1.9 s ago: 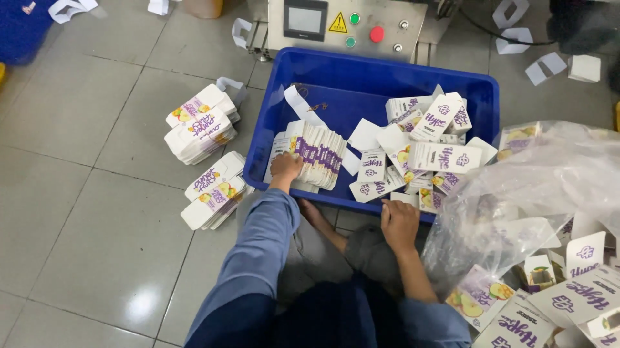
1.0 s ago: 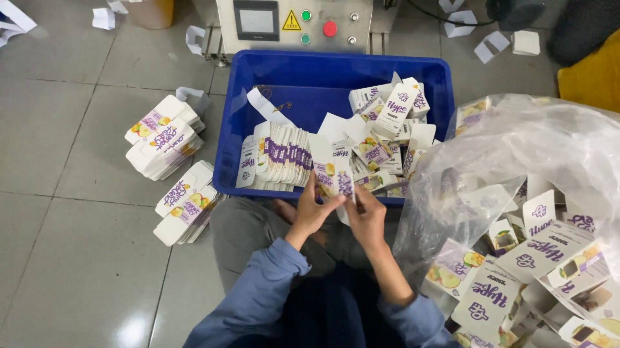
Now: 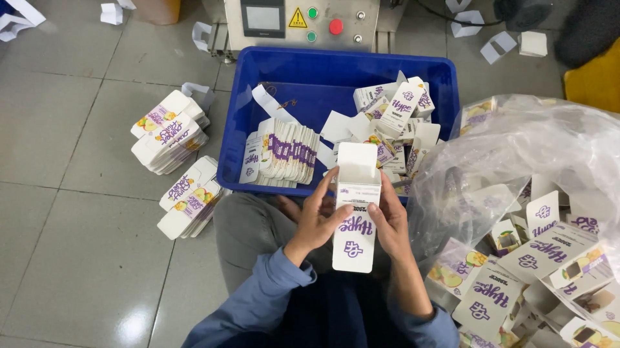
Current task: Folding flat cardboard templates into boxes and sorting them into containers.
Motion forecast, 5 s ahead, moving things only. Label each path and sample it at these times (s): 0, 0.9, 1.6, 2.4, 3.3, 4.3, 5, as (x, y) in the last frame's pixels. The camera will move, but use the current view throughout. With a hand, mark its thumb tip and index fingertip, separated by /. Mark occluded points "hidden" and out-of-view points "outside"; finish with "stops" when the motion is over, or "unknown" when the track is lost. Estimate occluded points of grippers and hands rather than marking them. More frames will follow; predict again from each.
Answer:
white and purple Hype carton: (356, 208) (361, 230) (354, 205) (350, 217) (354, 217) (351, 213) (343, 216)
left hand: (353, 207)/(338, 167) (360, 219)/(360, 207) (359, 232)/(348, 177) (360, 242)/(352, 187) (352, 244)/(338, 180) (350, 240)/(336, 173) (344, 240)/(328, 175)
right hand: (370, 204)/(378, 174) (373, 205)/(380, 215) (362, 200)/(375, 195) (357, 215)/(368, 192) (370, 204)/(368, 191) (359, 211)/(354, 189) (343, 216)/(348, 199)

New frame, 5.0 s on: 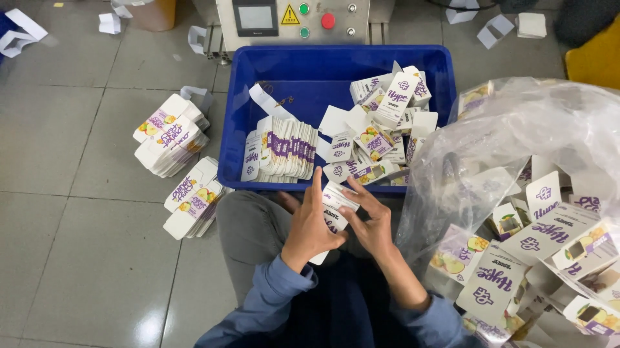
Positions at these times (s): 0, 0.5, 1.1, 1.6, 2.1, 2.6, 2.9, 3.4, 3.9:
white and purple Hype carton: (335, 208) (333, 217) (270, 135) (258, 144) (259, 140) (273, 143) (250, 144) stops
white card insert: (333, 121) (333, 121) (333, 121) (330, 117) (330, 119) (319, 96) (308, 142) (322, 199) (322, 241)
left hand: (340, 232)/(321, 168) (338, 242)/(322, 177) (255, 127)/(252, 135) (242, 135)/(257, 143) (245, 131)/(260, 139) (263, 139)/(242, 141) (286, 145)/(278, 136) (324, 199)/(334, 195) (320, 231)/(335, 239)
right hand: (338, 208)/(342, 191) (333, 219)/(329, 195) (336, 206)/(338, 187) (332, 131)/(333, 119) (330, 135)/(333, 130) (327, 105)/(327, 107) (325, 135)/(320, 133) (320, 226)/(326, 164) (317, 264)/(315, 213)

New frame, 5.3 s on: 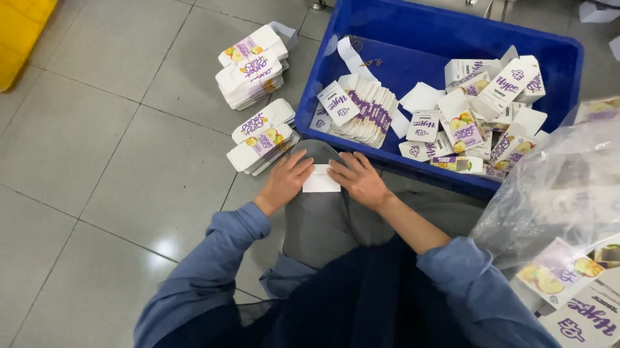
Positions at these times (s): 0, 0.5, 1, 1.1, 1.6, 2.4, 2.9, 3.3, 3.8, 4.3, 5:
white card insert: (321, 179) (321, 176) (329, 183) (324, 182) (312, 188) (367, 123) (409, 117) (409, 117) (400, 133) (364, 170) (360, 193)
white card insert: (419, 99) (419, 99) (419, 99) (419, 99) (419, 99) (419, 99) (419, 99) (419, 100) (433, 91) (382, 163) (386, 198)
left hand: (308, 168)/(313, 165) (309, 173)/(317, 156) (316, 195)/(313, 180) (309, 184)/(304, 167) (303, 176)/(307, 172) (341, 135)/(350, 132) (412, 134)/(413, 137) (405, 126)/(407, 131) (402, 135)/(398, 125) (356, 135)/(381, 141) (350, 157)/(391, 171)
right hand: (336, 173)/(331, 171) (349, 178)/(329, 165) (332, 181)/(334, 172) (329, 179)/(328, 168) (320, 178)/(322, 180) (373, 137)/(371, 126) (415, 109)/(416, 102) (415, 122)/(432, 97) (419, 114)/(445, 80) (377, 190)/(381, 139) (373, 225)/(391, 171)

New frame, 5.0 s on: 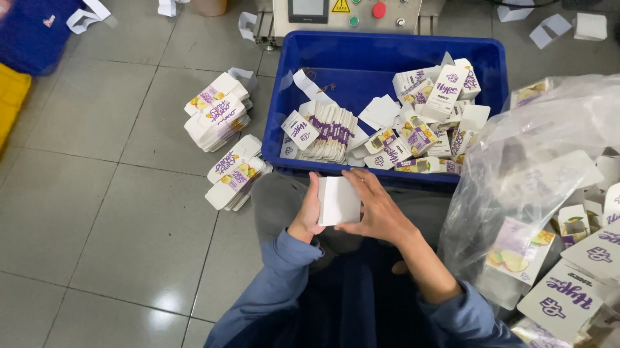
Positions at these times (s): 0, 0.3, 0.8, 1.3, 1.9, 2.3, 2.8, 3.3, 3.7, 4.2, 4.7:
white card insert: (323, 202) (343, 190) (365, 179) (339, 125) (328, 127) stops
white card insert: (341, 201) (363, 188) (388, 174) (436, 163) (398, 180) (382, 191) (319, 186) (296, 190) (296, 190) (295, 191) (287, 191)
left hand: (308, 172)/(348, 177) (336, 154)/(374, 169) (364, 156)/(377, 166) (343, 116)/(332, 103) (376, 166)/(382, 171) (380, 195)/(376, 191) (313, 182)/(308, 181) (285, 180)/(286, 180) (282, 191)/(299, 193) (287, 188)/(284, 175) (280, 196)/(287, 191)
right hand: (340, 229)/(343, 177) (355, 217)/(365, 167) (377, 203)/(393, 151) (407, 190)/(439, 144) (387, 203)/(410, 149) (388, 186)/(392, 169) (330, 178)/(324, 171) (303, 210)/(292, 172) (301, 215)/(289, 170) (294, 177)/(289, 174) (294, 192)/(294, 193)

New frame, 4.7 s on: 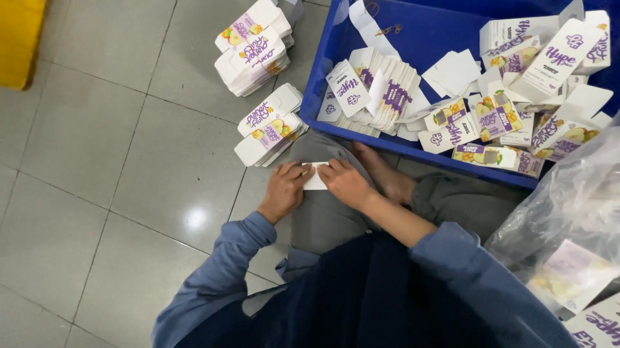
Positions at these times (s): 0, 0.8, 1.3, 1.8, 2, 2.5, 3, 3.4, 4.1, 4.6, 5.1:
white and purple Hype carton: (348, 88) (348, 88) (348, 88) (348, 88) (348, 88) (348, 88) (346, 102) (345, 86) (385, 179) (409, 197) (407, 213)
white card insert: (315, 176) (324, 185) (316, 192) (322, 186) (404, 119) (442, 88) (448, 136) (465, 127) (449, 171) (437, 212) hidden
left hand: (307, 178)/(316, 170) (311, 177)/(303, 155) (308, 190)/(309, 187) (283, 166)/(290, 154) (308, 166)/(311, 158) (341, 168)/(343, 160) (330, 99)/(355, 76) (341, 110)/(334, 73) (376, 185)/(389, 148) (393, 229)/(419, 161) (381, 246)/(413, 177)
right hand: (323, 173)/(323, 174) (329, 180)/(327, 172) (324, 191)/(325, 192) (340, 179)/(337, 171) (412, 131)/(421, 119) (457, 94)/(463, 93) (472, 136)/(468, 124) (474, 136)/(487, 121) (453, 190)/(464, 152) (433, 235)/(418, 202) (441, 217)/(411, 220)

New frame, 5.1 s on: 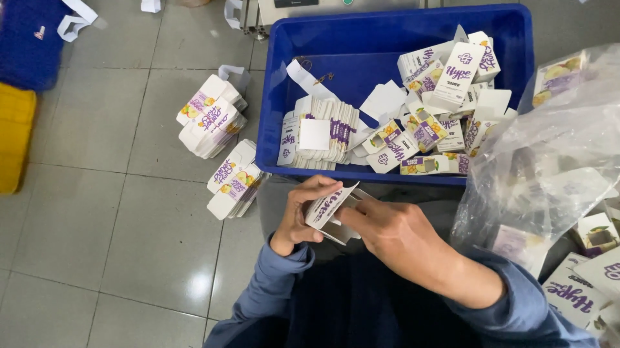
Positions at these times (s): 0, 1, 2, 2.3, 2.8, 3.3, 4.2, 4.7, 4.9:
white and purple Hype carton: (334, 213) (330, 205) (284, 132) stops
folded Hype box: (382, 136) (382, 136) (382, 132) (330, 149) (317, 155) (315, 151) (340, 162) (332, 166) (334, 163)
folded white card insert: hidden hidden hidden hidden hidden (400, 120) (351, 173) hidden hidden
left hand: (322, 247)/(343, 183) (321, 230)/(325, 178) (309, 150)/(281, 126) (343, 169)/(307, 139) (334, 161)/(308, 150) (333, 158)/(309, 148) (348, 168)/(329, 158) (344, 172)/(322, 157) (339, 165)/(324, 158)
right hand: (357, 208)/(336, 217) (329, 238)/(325, 209) (360, 144)/(358, 140) (343, 140)/(342, 134) (385, 137)/(393, 134) (400, 119)/(397, 115) (367, 155)/(349, 163) (337, 176)/(333, 166) (335, 173)/(339, 180)

